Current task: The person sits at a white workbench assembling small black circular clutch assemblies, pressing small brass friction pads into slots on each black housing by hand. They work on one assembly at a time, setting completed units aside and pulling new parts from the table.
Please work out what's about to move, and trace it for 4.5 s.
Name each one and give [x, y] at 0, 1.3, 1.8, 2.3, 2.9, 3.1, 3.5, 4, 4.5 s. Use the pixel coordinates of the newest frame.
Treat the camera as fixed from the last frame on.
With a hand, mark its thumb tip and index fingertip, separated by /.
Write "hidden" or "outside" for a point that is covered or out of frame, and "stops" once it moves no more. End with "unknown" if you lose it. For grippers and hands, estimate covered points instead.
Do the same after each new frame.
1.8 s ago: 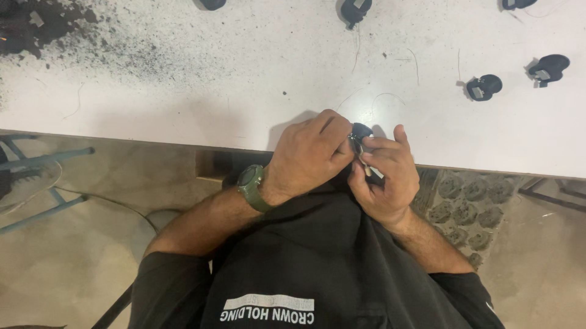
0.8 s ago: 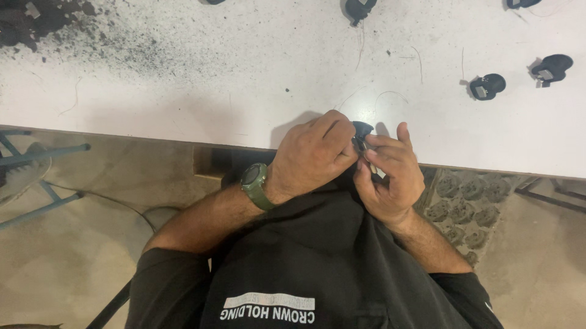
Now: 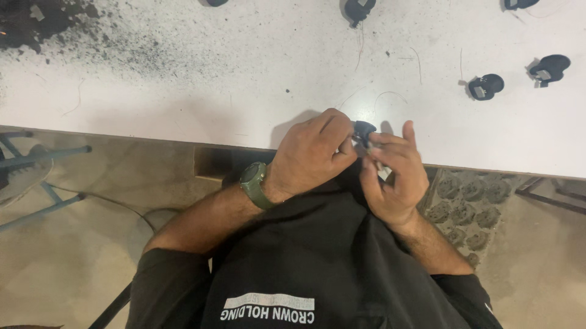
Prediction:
small blade cutter with cream handle: [375, 161] [304, 152] [386, 124] [389, 134] [390, 135] [398, 130] [373, 172] [361, 175] [355, 178]
small black coil: [363, 133] [530, 85] stops
small black coil: [358, 8] [362, 21] [367, 139] [376, 152] [374, 147] [371, 146] [366, 145] [355, 150] [348, 152]
left hand: [345, 137]/[342, 131] [377, 32]/outside [372, 146]/[372, 117] [362, 162]/[374, 148] [360, 155]/[360, 150] [356, 158]/[357, 146] [351, 154]/[352, 147] [344, 166]/[342, 162] [336, 164]/[335, 156]
right hand: [370, 155]/[374, 152] [306, 200]/[303, 166] [359, 161]/[376, 129] [365, 161]/[383, 143] [361, 158]/[384, 148] [367, 162]/[385, 146] [363, 171]/[378, 168] [355, 173]/[364, 171] [351, 177]/[360, 177]

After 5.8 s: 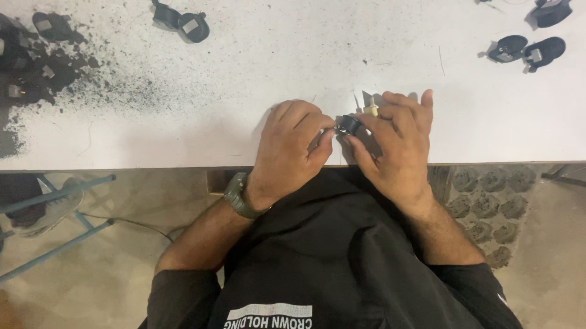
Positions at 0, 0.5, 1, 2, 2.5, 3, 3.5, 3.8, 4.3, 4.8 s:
small blade cutter with cream handle: [370, 106] [370, 108] [371, 110] [369, 152] [384, 124] [385, 108] [327, 110] [327, 109] [329, 116] [329, 117]
small black coil: [348, 125] [350, 127] [348, 129] [353, 126] [369, 108] [399, 83] hidden hidden hidden hidden
small black coil: [544, 52] [544, 52] [544, 52] [544, 52] [544, 52] [544, 52] [544, 52] outside hidden hidden
small black coil: outside outside outside outside outside outside outside outside [380, 45] hidden
left hand: [332, 135]/[332, 125] [333, 142]/[331, 136] [332, 136]/[328, 129] [339, 137]/[332, 137] [345, 139]/[341, 134] [341, 131]/[333, 95] [330, 126]/[321, 89] [328, 117]/[318, 82] [320, 128]/[316, 101] [323, 127]/[320, 99]
right hand: [351, 140]/[359, 118] [350, 141]/[362, 123] [353, 142]/[361, 122] [363, 148]/[367, 142] [386, 126]/[392, 118] [382, 114]/[396, 100] [452, 55]/outside [457, 7]/outside [364, 70]/[363, 59] outside

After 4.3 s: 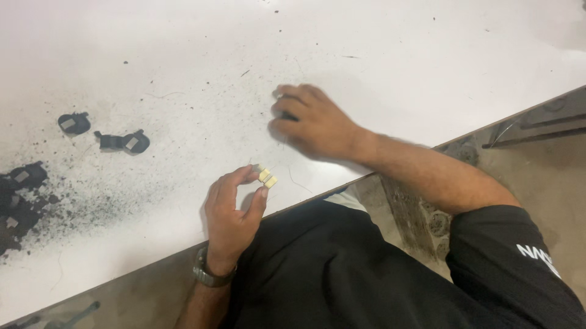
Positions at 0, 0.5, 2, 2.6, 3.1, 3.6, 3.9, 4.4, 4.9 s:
small blade cutter with cream handle: [266, 176] [267, 177] [284, 180] [312, 153] [314, 145] [312, 150] [316, 145] [325, 138] [316, 152]
small black coil: [135, 143] [135, 143] [135, 143] [135, 143] [136, 84] [164, 77] [164, 77] [164, 77] hidden
small black coil: [73, 123] [73, 123] [73, 123] [73, 123] [56, 74] [120, 77] [120, 77] [120, 77] hidden
small black coil: [29, 175] [29, 175] hidden [51, 178] [96, 138] [135, 102] stops
round black stator with metal hub: hidden hidden outside outside outside [23, 179] [68, 169] [186, 176] [264, 171]
round black stator with metal hub: hidden hidden outside outside outside [22, 203] [68, 192] [99, 187] [99, 187]
round black stator with metal hub: hidden hidden outside outside outside [26, 219] [70, 206] [92, 201] hidden
left hand: [263, 188]/[250, 168] [265, 186]/[253, 166] [57, 139]/outside [113, 150]/outside [179, 67]/[91, 18] unknown
right hand: [281, 132]/[276, 125] [411, 31]/[420, 14] [287, 187]/[290, 178] [317, 161]/[324, 153] [320, 154]/[326, 145] [318, 158]/[326, 153] [321, 154]/[329, 148] [330, 145]/[339, 133] [317, 157]/[324, 149]

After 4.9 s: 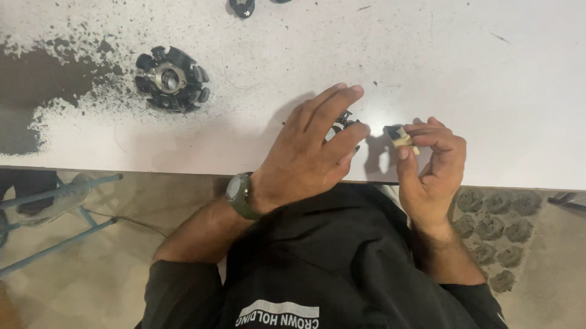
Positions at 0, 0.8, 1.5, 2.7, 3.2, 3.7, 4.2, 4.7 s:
small blade cutter with cream handle: [401, 138] [365, 159] [366, 164] [366, 166] [373, 164] [370, 163] [363, 161] [375, 161]
round black stator with metal hub: [337, 134] [341, 150] [342, 150] [345, 152] [345, 150] [345, 151] [344, 150] [340, 152]
left hand: [349, 149]/[358, 121] [342, 151]/[340, 141] [346, 158]/[343, 152] [343, 163]/[341, 156] [346, 152]/[339, 148] [342, 151]/[340, 143] [342, 154]/[340, 146] [341, 147]/[331, 136]
right hand: [399, 143]/[414, 138] [359, 159]/[370, 153] [360, 163]/[366, 158] [360, 164]/[366, 157] [367, 163]/[379, 159] [364, 163]/[375, 159] [360, 162]/[366, 159] [369, 159]/[378, 155]

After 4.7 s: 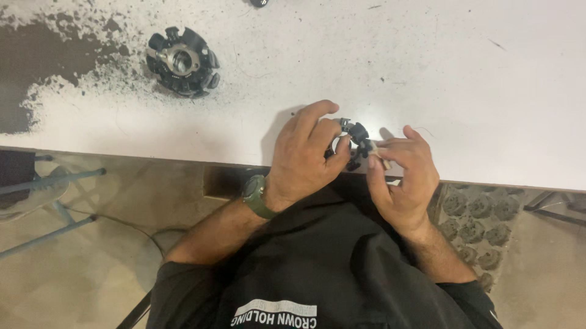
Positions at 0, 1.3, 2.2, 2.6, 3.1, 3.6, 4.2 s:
small blade cutter with cream handle: [378, 154] [362, 152] [357, 151] [410, 129] [481, 114] [381, 150] [371, 154]
round black stator with metal hub: [346, 143] [344, 147] [345, 145] [390, 126] [461, 97] stops
round black stator with metal hub: [181, 61] [181, 61] [181, 61] [180, 56] [300, 112] [346, 135] [344, 139]
left hand: [345, 139]/[337, 129] [333, 144]/[335, 133] [333, 149]/[332, 140] [254, 87]/[226, 56] [322, 145]/[299, 61] [349, 147]/[351, 125] [347, 139]/[348, 130]
right hand: [372, 153]/[381, 147] [358, 153]/[363, 147] [356, 153]/[357, 149] [401, 130]/[409, 125] [472, 123]/[494, 121] [377, 153]/[392, 146] [363, 153]/[371, 143]

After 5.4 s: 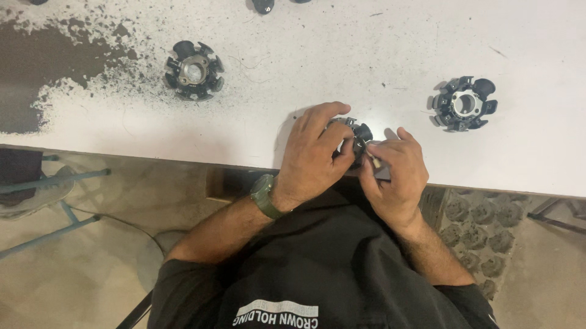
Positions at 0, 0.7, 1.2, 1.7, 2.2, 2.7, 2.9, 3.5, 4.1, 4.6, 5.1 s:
small blade cutter with cream handle: [373, 157] [373, 158] [369, 159] [373, 156] [375, 147] [373, 150] [373, 151] [374, 152] [363, 161] [366, 163] [361, 159]
round black stator with metal hub: [347, 142] [346, 143] [347, 142] [344, 144] [341, 146] [336, 150] [336, 151] [342, 153] stops
left hand: [349, 144]/[347, 136] [352, 146]/[348, 140] [344, 143]/[343, 133] [344, 140]/[338, 128] [338, 133]/[343, 118] [337, 129]/[336, 123] [343, 136]/[341, 130] [343, 145]/[344, 136] [336, 147]/[334, 140] [329, 149]/[327, 144] [330, 149]/[328, 143]
right hand: [366, 156]/[374, 147] [366, 158]/[374, 150] [362, 157]/[369, 150] [368, 154]/[375, 147] [368, 148]/[377, 141] [364, 148]/[372, 141] [363, 148]/[371, 142] [363, 150]/[373, 142] [356, 158]/[361, 153] [357, 159]/[363, 155] [353, 159]/[357, 154]

